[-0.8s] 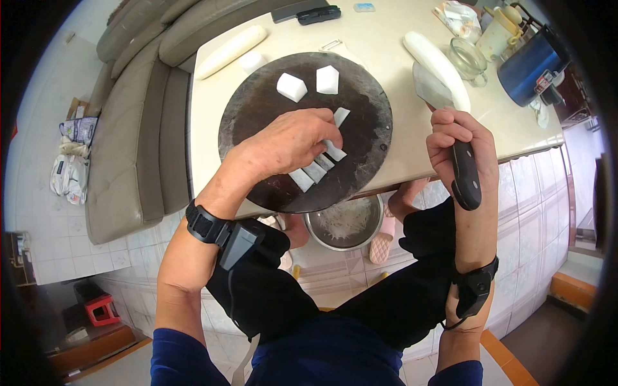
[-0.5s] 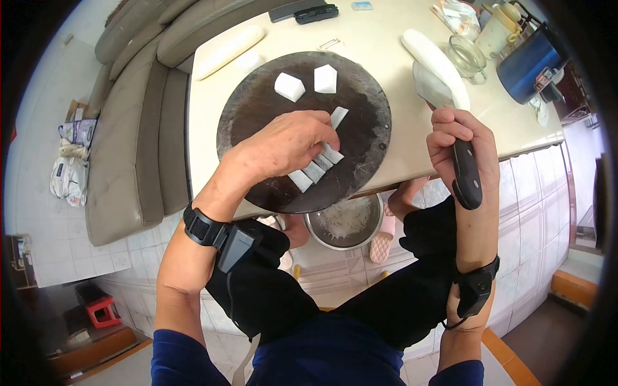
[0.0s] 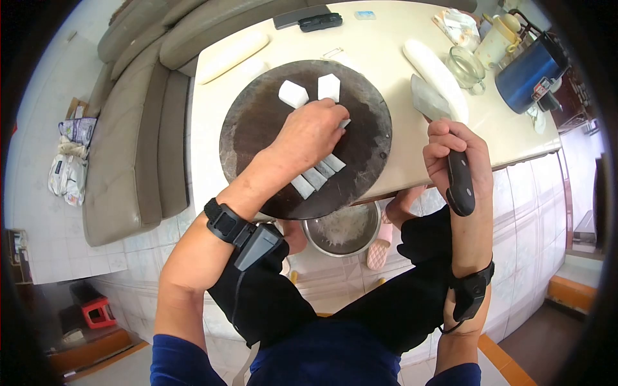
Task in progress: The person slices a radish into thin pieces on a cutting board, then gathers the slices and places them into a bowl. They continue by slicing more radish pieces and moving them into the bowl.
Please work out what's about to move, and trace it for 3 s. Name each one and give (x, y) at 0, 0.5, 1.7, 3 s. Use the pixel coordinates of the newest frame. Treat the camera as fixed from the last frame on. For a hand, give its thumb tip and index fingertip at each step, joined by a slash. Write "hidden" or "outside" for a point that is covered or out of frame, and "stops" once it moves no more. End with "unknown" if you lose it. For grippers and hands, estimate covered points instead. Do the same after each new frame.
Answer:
cleaver with black handle: (443, 135) (444, 137) (426, 132) (404, 130)
thin white radish slice: (344, 124) (339, 128) (331, 160) (331, 160)
left hand: (338, 129)/(343, 118) (329, 129)/(344, 117) (284, 185)/(280, 186) (320, 143)/(323, 136)
right hand: (444, 118)/(444, 122) (447, 118)/(444, 122) (426, 115)/(420, 116) (402, 116)/(399, 121)

